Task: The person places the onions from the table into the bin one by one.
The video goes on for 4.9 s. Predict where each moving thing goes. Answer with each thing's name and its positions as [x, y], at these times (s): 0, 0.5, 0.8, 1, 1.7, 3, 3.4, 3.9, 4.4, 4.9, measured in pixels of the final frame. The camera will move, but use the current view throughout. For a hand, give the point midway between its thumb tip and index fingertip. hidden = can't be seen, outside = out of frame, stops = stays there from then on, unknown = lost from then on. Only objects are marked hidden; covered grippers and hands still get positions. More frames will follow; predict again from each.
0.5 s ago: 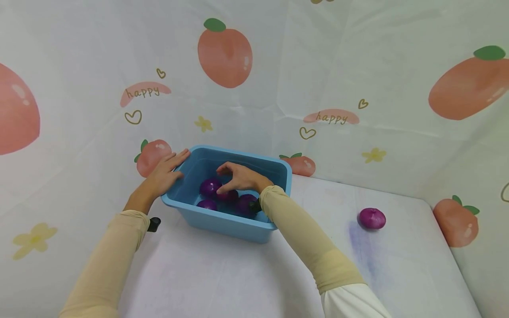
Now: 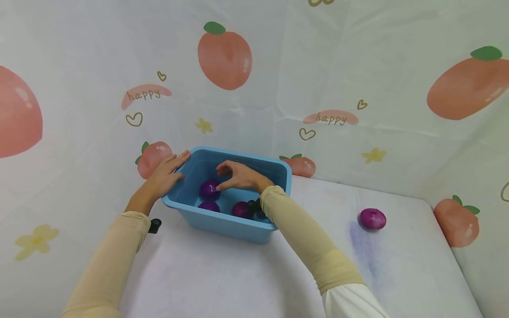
purple onion: [372, 219] [372, 219] [372, 219] [372, 219] [372, 219] [372, 220] [372, 219] [362, 192] [339, 170] [305, 152]
right hand: [214, 179] [236, 162] [266, 160] [291, 164] [363, 191] [371, 219] [370, 217] [362, 191] [337, 169] [304, 150]

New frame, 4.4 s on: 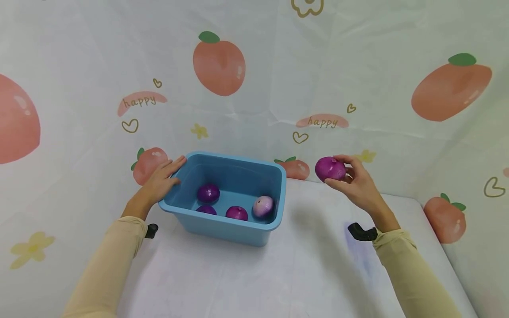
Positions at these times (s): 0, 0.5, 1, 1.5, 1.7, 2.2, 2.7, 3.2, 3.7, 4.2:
purple onion: [330, 170] [297, 153] [263, 144] [237, 159] [230, 163] [218, 167] [219, 174] [223, 187] [223, 195] [226, 203]
right hand: [329, 170] [297, 152] [260, 143] [233, 156] [226, 161] [213, 166] [214, 173] [219, 187] stops

